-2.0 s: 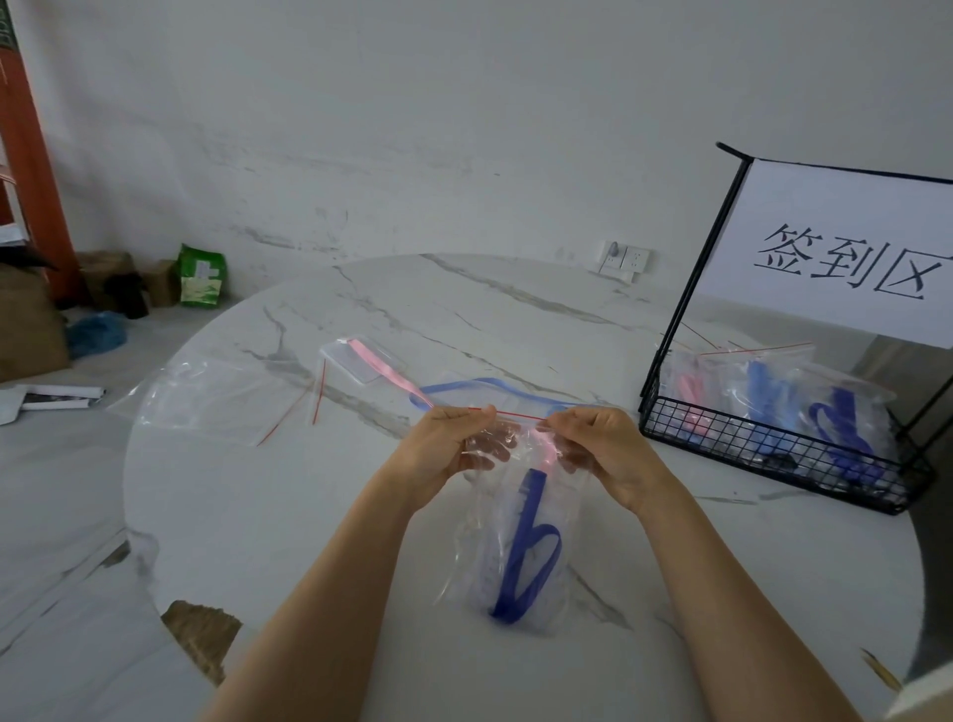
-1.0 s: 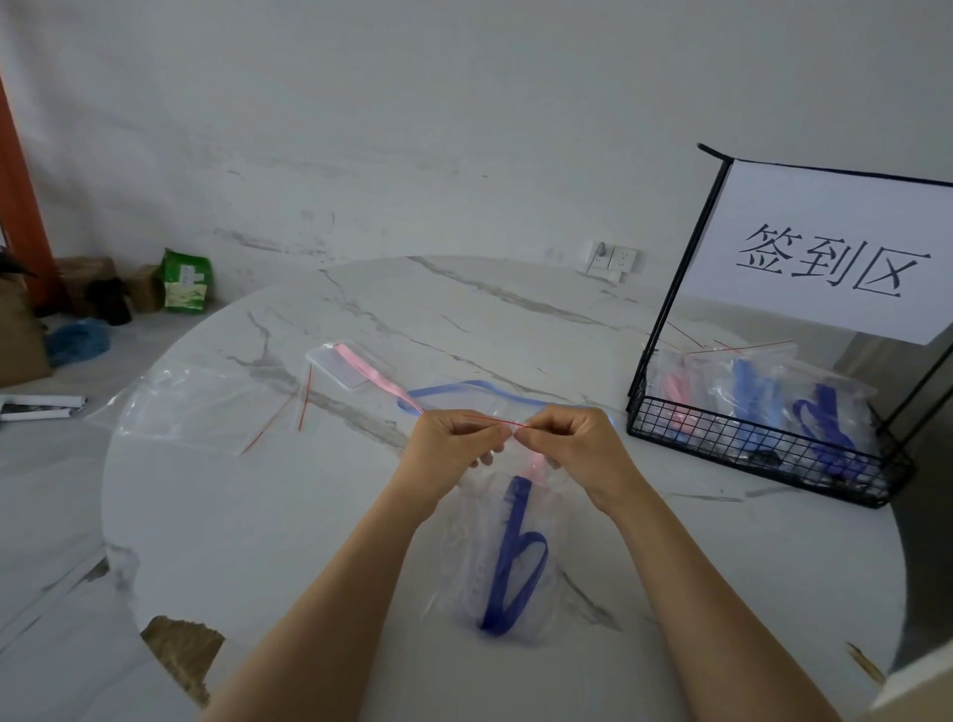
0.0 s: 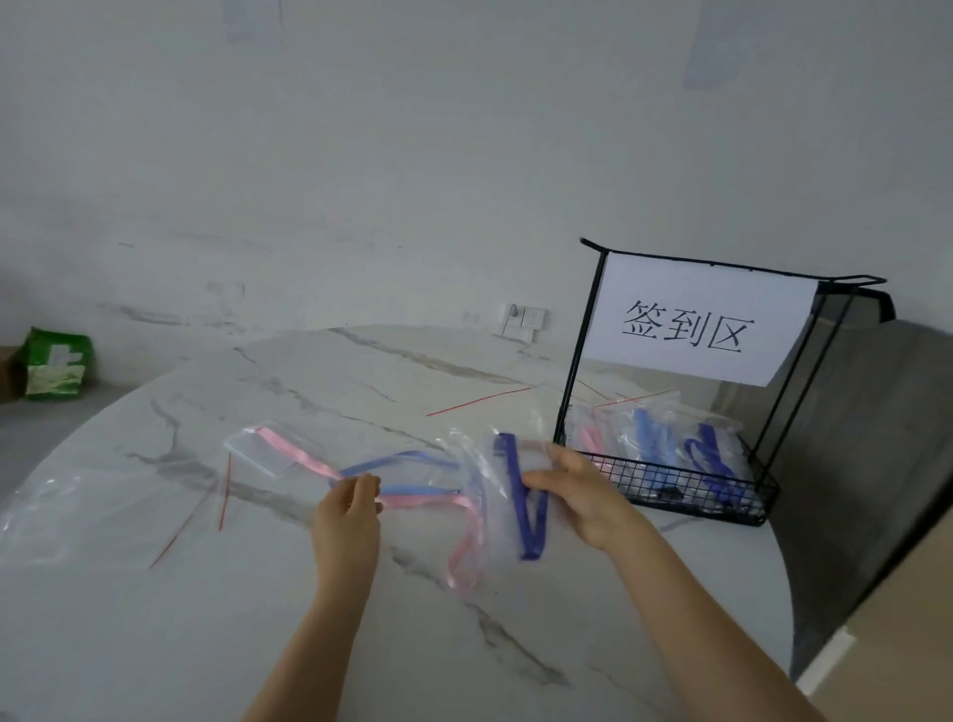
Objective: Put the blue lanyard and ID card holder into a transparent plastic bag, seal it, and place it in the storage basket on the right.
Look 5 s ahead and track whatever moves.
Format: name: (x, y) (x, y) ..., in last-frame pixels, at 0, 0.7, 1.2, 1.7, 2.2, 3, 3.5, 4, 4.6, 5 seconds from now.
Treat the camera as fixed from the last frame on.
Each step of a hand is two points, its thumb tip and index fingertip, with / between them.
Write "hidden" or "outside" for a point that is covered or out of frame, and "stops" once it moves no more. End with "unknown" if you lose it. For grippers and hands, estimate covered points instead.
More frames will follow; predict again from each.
clear zip bag with dark blue lanyard badge: (503, 491) (632, 403) (600, 431) (598, 428) (600, 437) stops
ID card holder with light blue lanyard: (417, 473) (417, 473) (417, 473) (417, 473) (417, 473) (405, 500) (508, 467) (639, 305) (401, 554) (420, 559)
left hand: (365, 477)/(385, 492) (401, 509)/(382, 483) (402, 508)/(386, 490) (394, 509)/(382, 492) (360, 508)/(348, 490) (364, 510)/(353, 494) (364, 505)/(355, 490) (377, 474)/(362, 462) (408, 469)/(413, 520) (422, 474)/(406, 510)
right hand: (519, 482)/(511, 456) (645, 397)/(651, 390) (600, 436)/(609, 412) (600, 429)/(614, 405) (438, 455)/(429, 467) (435, 525)/(453, 512) (529, 455)/(527, 412) (639, 327)/(648, 266) (531, 414)/(518, 397) (511, 458)/(479, 424)

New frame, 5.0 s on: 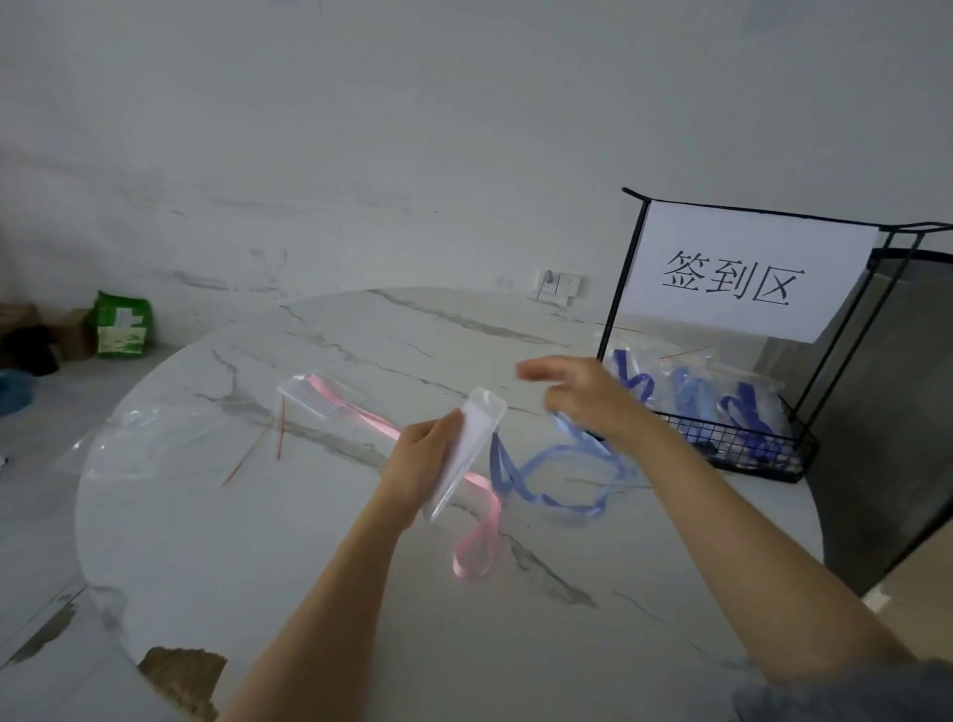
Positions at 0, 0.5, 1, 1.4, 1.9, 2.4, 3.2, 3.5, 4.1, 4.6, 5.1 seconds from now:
ID card holder with light blue lanyard: (466, 450) (404, 403) (384, 399) (467, 414) (492, 464) (412, 413) (421, 407) (496, 440) (505, 476) (497, 462) (494, 463)
left hand: (460, 414)/(445, 445) (385, 428)/(393, 418) (364, 411)/(355, 411) (423, 415)/(421, 392) (449, 439)/(470, 444) (412, 416)/(411, 430) (384, 416)/(386, 410) (452, 429)/(453, 423) (476, 437)/(478, 459) (394, 388)/(397, 390) (220, 461)/(204, 465)
right hand: (546, 401)/(515, 369) (442, 453)/(464, 483) (480, 457)/(481, 481) (547, 387)/(528, 411) (587, 391)/(568, 385) (531, 413)/(519, 423) (467, 462)/(469, 471) (508, 427)/(508, 423) (516, 464)/(501, 436) (518, 452)/(516, 437) (507, 453)/(515, 448)

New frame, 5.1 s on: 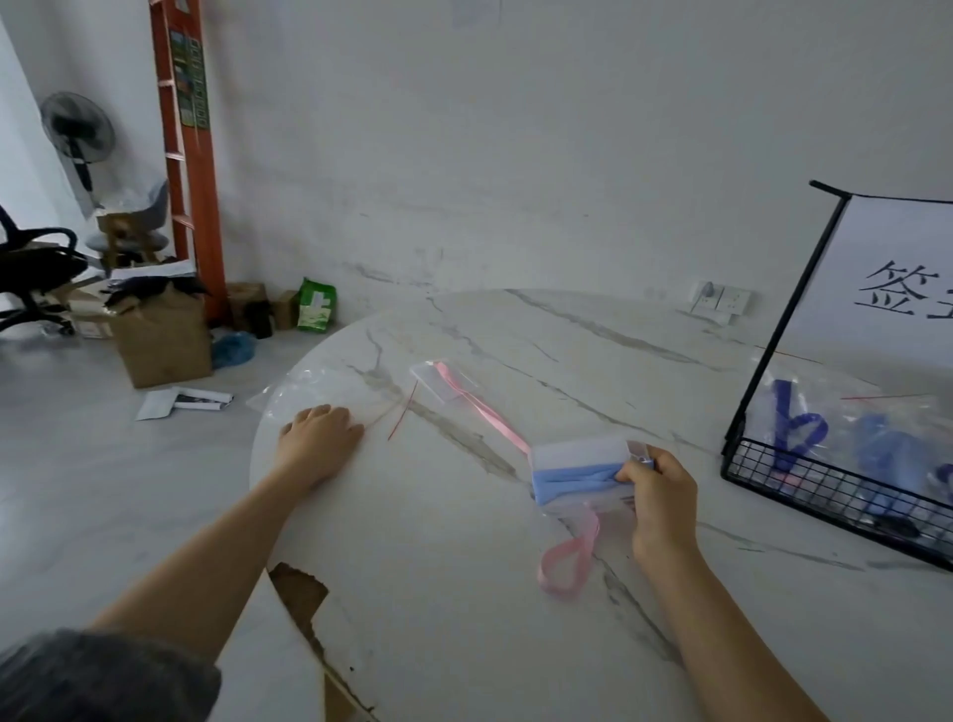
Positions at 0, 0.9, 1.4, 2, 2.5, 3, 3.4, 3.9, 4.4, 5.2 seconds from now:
ID card holder with light blue lanyard: (585, 475) (643, 477) (601, 508) (591, 518) (591, 520) (576, 527) (577, 535) (573, 539) (581, 523) (615, 451)
clear zip bag with red seal line: (343, 399) (588, 375) (556, 424) (565, 431) (562, 427) (567, 428) (567, 431) (550, 405) (564, 418) (543, 413)
left hand: (356, 425)/(345, 425) (529, 405)/(543, 393) (519, 432)/(524, 420) (542, 429)/(546, 415) (567, 446)/(569, 447) (564, 461)/(556, 466) (555, 461)/(558, 472) (504, 407)/(508, 401) (513, 423)/(520, 414) (510, 439)/(527, 424)
right hand: (618, 473)/(627, 470) (650, 465)/(656, 404) (632, 485)/(624, 414) (618, 502)/(588, 468) (612, 499)/(589, 460) (609, 510)/(576, 478) (610, 516)/(572, 476) (600, 511)/(570, 465) (608, 497)/(583, 456) (654, 455)/(651, 461)

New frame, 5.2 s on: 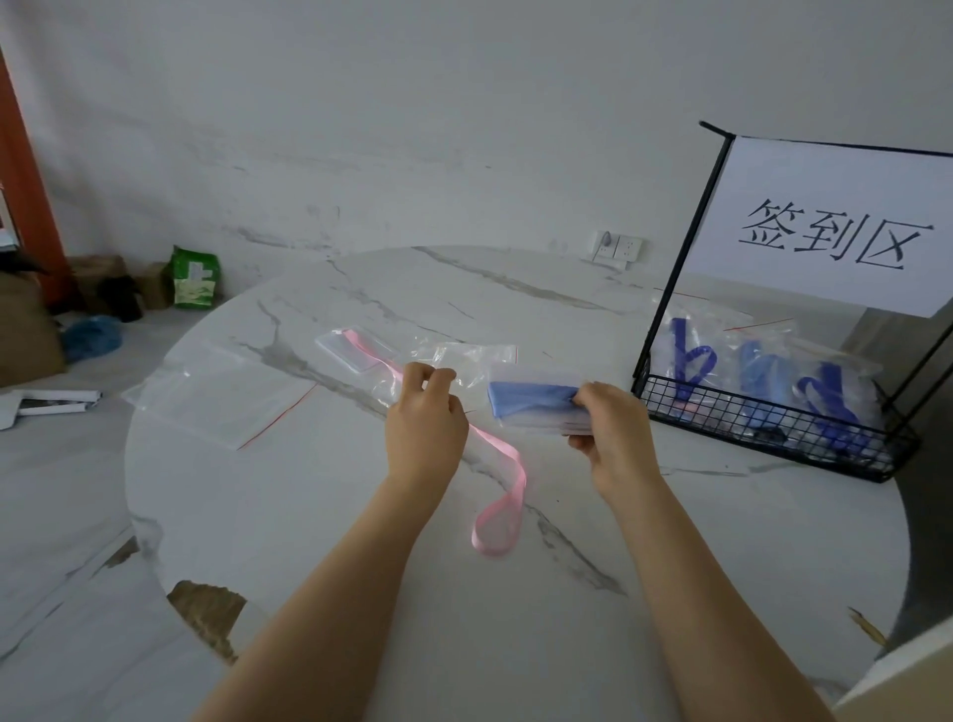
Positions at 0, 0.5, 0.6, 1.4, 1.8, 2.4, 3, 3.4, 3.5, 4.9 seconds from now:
ID card holder with light blue lanyard: (539, 402) (560, 401) (558, 404) (533, 415) (525, 430) (497, 398) (511, 480) (499, 507) (499, 509) (510, 522)
clear zip bag with red seal line: (466, 372) (482, 389) (452, 412) (490, 461) (509, 465) (496, 420) (507, 444) (496, 489) (496, 490) (503, 502)
left hand: (434, 403)/(450, 385) (489, 412)/(507, 406) (503, 419)/(523, 415) (529, 444)/(507, 409) (529, 447)/(526, 439) (499, 374)/(498, 361) (474, 331)/(490, 349) (470, 386)/(497, 397) (468, 388)/(496, 400) (482, 386)/(508, 402)
right hand: (575, 401)/(573, 407) (593, 394)/(597, 388) (581, 394)/(599, 376) (546, 413)/(562, 379) (543, 418)/(545, 388) (539, 382)/(535, 378) (573, 351)/(555, 361) (551, 403)/(545, 408) (554, 403)/(549, 408) (539, 410)/(540, 407)

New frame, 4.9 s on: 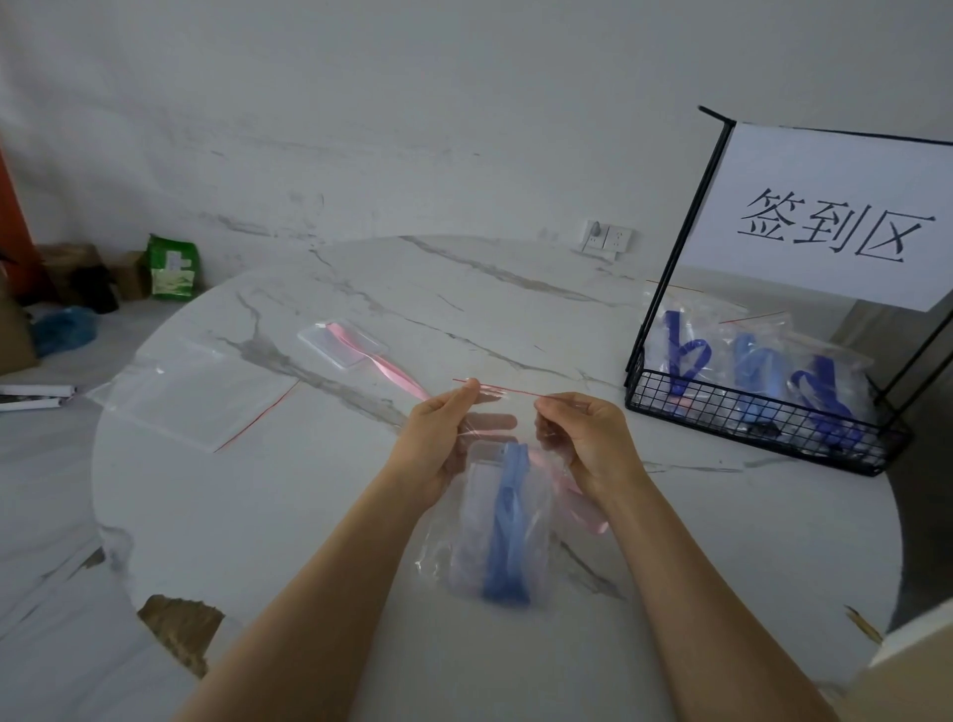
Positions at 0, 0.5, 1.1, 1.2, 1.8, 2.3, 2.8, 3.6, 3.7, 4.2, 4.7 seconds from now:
ID card holder with light blue lanyard: (503, 524) (502, 521) (500, 530) (502, 533) (503, 539) (499, 488) (565, 455) (833, 361) (825, 367) (814, 375) (832, 370)
clear zip bag with red seal line: (496, 503) (496, 500) (493, 511) (495, 514) (497, 520) (495, 469) (553, 443) (836, 353) (829, 358) (824, 363) (836, 359)
left hand: (474, 383)/(500, 400) (474, 395)/(478, 398) (492, 405)/(492, 408) (503, 405)/(501, 412) (505, 410)/(511, 418) (461, 377)/(459, 385) (442, 374)/(462, 398) (485, 418)/(485, 420) (485, 418)/(485, 420) (482, 417)/(482, 419) (416, 407)/(411, 409)
right hand: (532, 407)/(533, 404) (532, 407)/(533, 405) (523, 410)/(522, 409) (522, 413)/(521, 412) (512, 417)/(513, 421) (493, 435)/(487, 411) (551, 420)/(551, 404) (876, 334)/(863, 328) (858, 351)/(840, 339) (834, 367)/(839, 377) (576, 389)/(573, 365)

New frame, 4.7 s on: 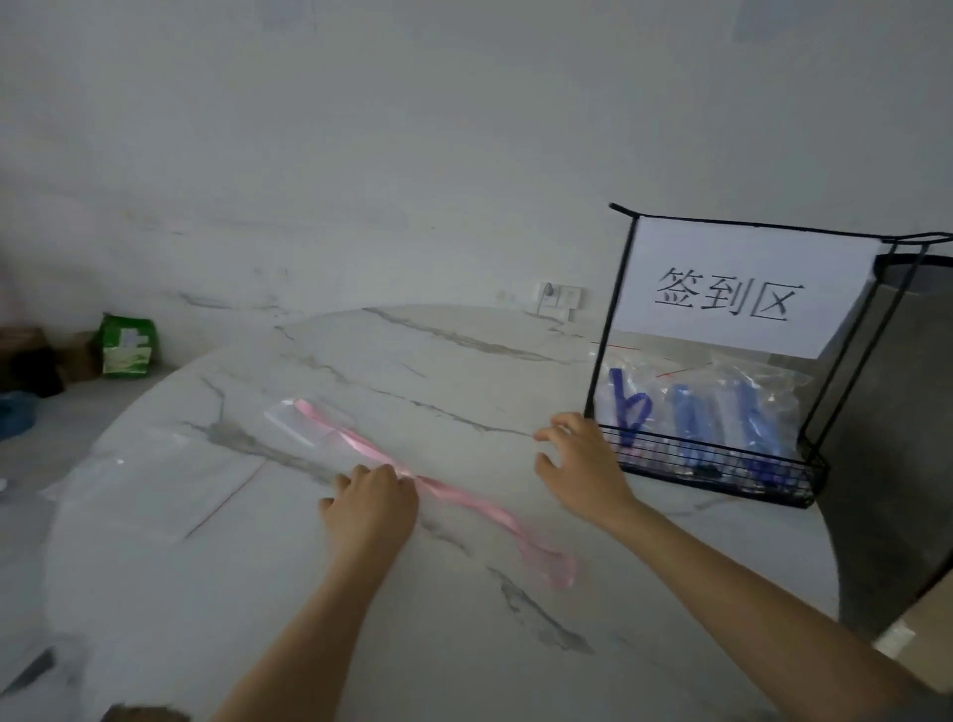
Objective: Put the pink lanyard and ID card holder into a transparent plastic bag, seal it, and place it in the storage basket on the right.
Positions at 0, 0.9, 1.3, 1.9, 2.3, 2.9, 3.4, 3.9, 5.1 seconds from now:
ID card holder with pink lanyard: (307, 420) (321, 425) (493, 524) (482, 505) (420, 430) (441, 455) (452, 472) (380, 433) (402, 422)
left hand: (389, 478)/(384, 480) (313, 491)/(329, 485) (399, 490)/(350, 436) (479, 497)/(495, 489) (399, 431)/(416, 413) (434, 436)/(446, 436) (438, 451)/(443, 453) (367, 432)/(371, 425) (384, 420)/(376, 402)
right hand: (539, 449)/(535, 426) (412, 459)/(417, 470) (468, 345)/(468, 352) (543, 269)/(560, 278) (596, 366)/(587, 355) (538, 416)/(524, 410) (469, 446)/(456, 416) (453, 494)/(442, 511) (539, 459)/(544, 502)

